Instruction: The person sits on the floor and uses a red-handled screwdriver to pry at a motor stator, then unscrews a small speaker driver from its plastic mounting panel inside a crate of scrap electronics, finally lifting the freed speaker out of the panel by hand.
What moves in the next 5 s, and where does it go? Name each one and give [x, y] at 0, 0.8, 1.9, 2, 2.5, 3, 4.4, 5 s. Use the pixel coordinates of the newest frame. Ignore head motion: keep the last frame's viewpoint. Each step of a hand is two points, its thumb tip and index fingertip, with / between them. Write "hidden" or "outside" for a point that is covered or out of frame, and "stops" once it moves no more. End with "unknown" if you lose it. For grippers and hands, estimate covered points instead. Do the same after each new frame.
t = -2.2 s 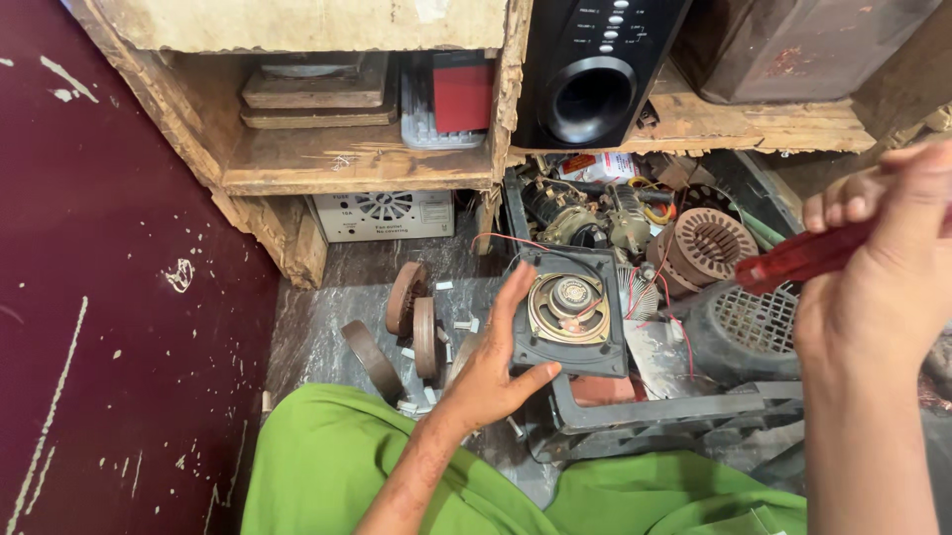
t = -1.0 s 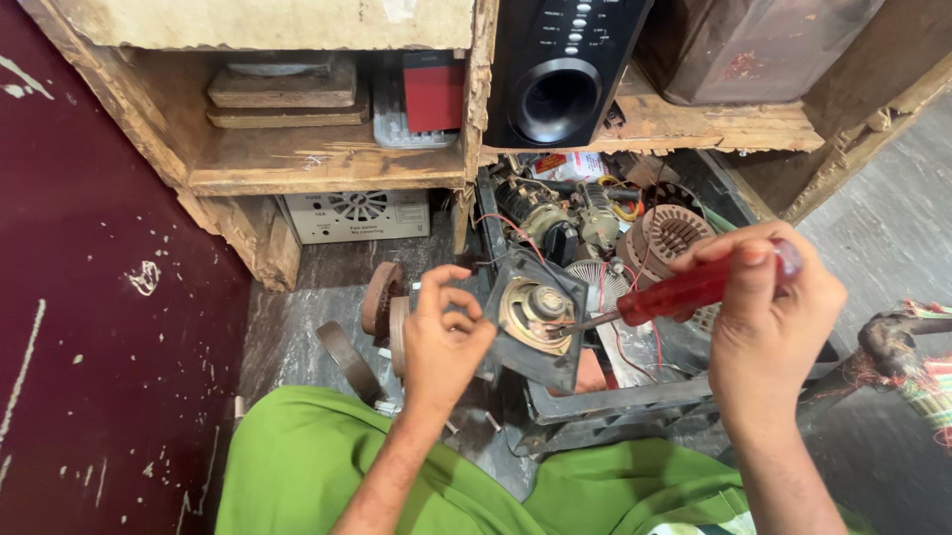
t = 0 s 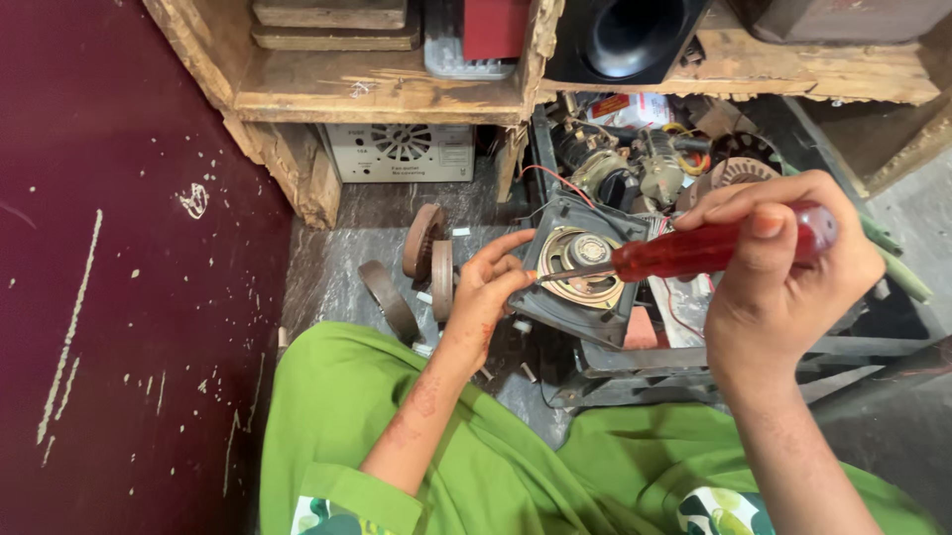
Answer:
red-handled screwdriver: [669, 254] [655, 244] [658, 233] [656, 235] [644, 214] [591, 189] [598, 160] [588, 181]
left hand: [532, 277]/[537, 237] [533, 276]/[537, 234] [532, 279]/[531, 226] [531, 280]/[531, 226] [532, 281]/[529, 224] [539, 266]/[524, 225] stops
right hand: [769, 218]/[725, 221] [723, 199]/[701, 207] [735, 169]/[716, 202] [733, 175]/[716, 205] [685, 134]/[686, 163] [622, 82]/[632, 96] [673, 79]/[635, 52] [648, 117]/[614, 95]

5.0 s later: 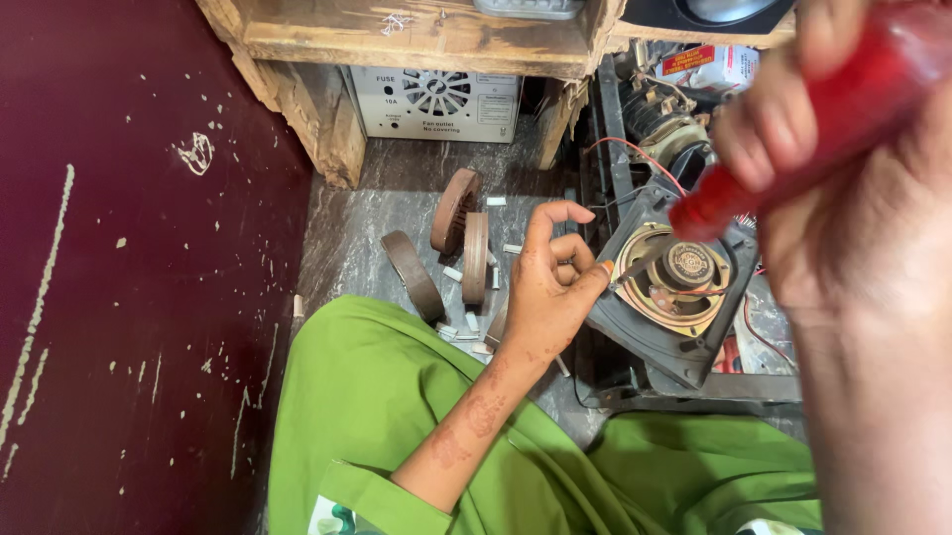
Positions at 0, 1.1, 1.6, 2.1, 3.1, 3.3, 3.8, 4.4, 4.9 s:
red-handled screwdriver: [744, 181] [692, 189] [693, 208] [693, 227] hidden hidden hidden outside outside
small round speaker driver: [675, 276] [673, 277] [672, 277] [670, 276] [695, 273] [707, 257] [695, 202] [696, 198] [693, 194]
dark grey plastic mounting panel: [672, 287] [671, 290] [669, 291] [669, 290] [690, 285] [699, 270] [688, 214] [691, 211] [690, 207]
left hand: [607, 268]/[585, 220] [603, 273]/[579, 227] [601, 273]/[577, 227] [599, 275]/[576, 229] [625, 263]/[608, 217] [640, 235]/[619, 189] [637, 188]/[626, 153] [636, 186]/[642, 154] [634, 189]/[640, 156]
right hand: [907, 83]/[819, 41] [810, 20]/[748, 42] unknown

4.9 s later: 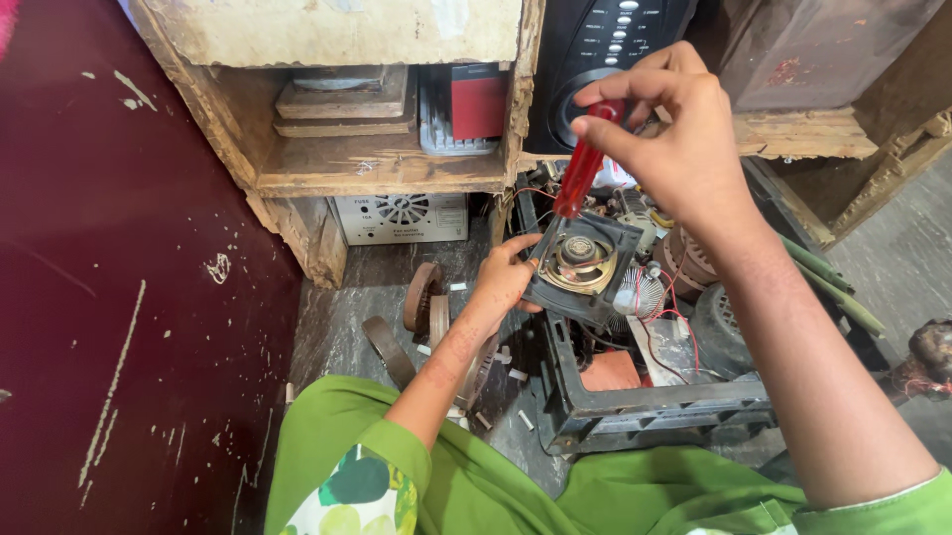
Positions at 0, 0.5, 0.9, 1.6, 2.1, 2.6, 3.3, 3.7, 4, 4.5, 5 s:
red-handled screwdriver: [577, 178] [590, 181] [584, 172] [591, 166] [588, 153] [591, 163] [532, 461] [532, 461] [532, 461] [550, 504] [548, 509]
right hand: [593, 131]/[591, 102] [588, 133]/[608, 129] [588, 132]/[587, 102] [604, 121]/[641, 95] [609, 130]/[609, 87] [623, 130]/[635, 96] [616, 305]/[587, 286] [622, 301]/[605, 288] [652, 379]/[633, 371] outside outside

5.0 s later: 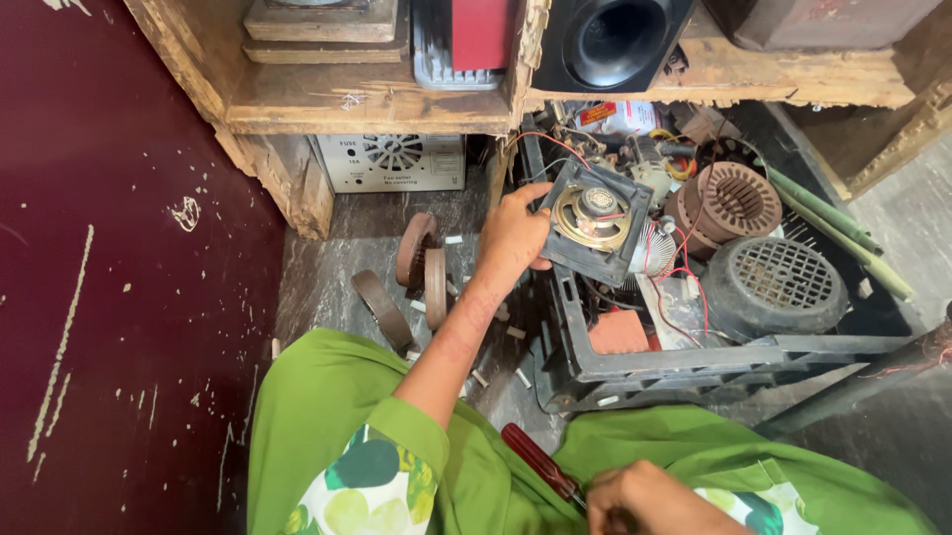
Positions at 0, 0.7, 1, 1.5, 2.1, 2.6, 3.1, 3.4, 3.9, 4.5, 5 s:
red-handled screwdriver: [550, 473] [522, 439] stops
small round speaker driver: [593, 211] [581, 206] [581, 210] [582, 217] [582, 228] [614, 233] [658, 217] [668, 223] [698, 229] [724, 228] [726, 237]
dark grey plastic mounting panel: [592, 221] [579, 217] [581, 225] [585, 239] [589, 257] [593, 262] [582, 252] [568, 240] [522, 183] [536, 205] [592, 265]
left hand: [544, 211]/[548, 186] [536, 203]/[538, 181] [531, 201]/[536, 192] [524, 193]/[533, 192] [550, 231]/[556, 205] [553, 240]/[564, 216] [534, 235]/[543, 210] [522, 225]/[531, 203] [467, 203]/[465, 175] [480, 209]/[474, 182] [548, 240]/[549, 212]
right hand: outside [431, 24]/[435, 18] [389, 57]/[382, 55] [403, 86]/[392, 70] [561, 240]/[576, 186] [589, 250]/[603, 210] [701, 185]/[656, 177] [732, 178]/[658, 180] [766, 189]/[688, 183] [811, 205]/[721, 182] [845, 212]/[743, 188]

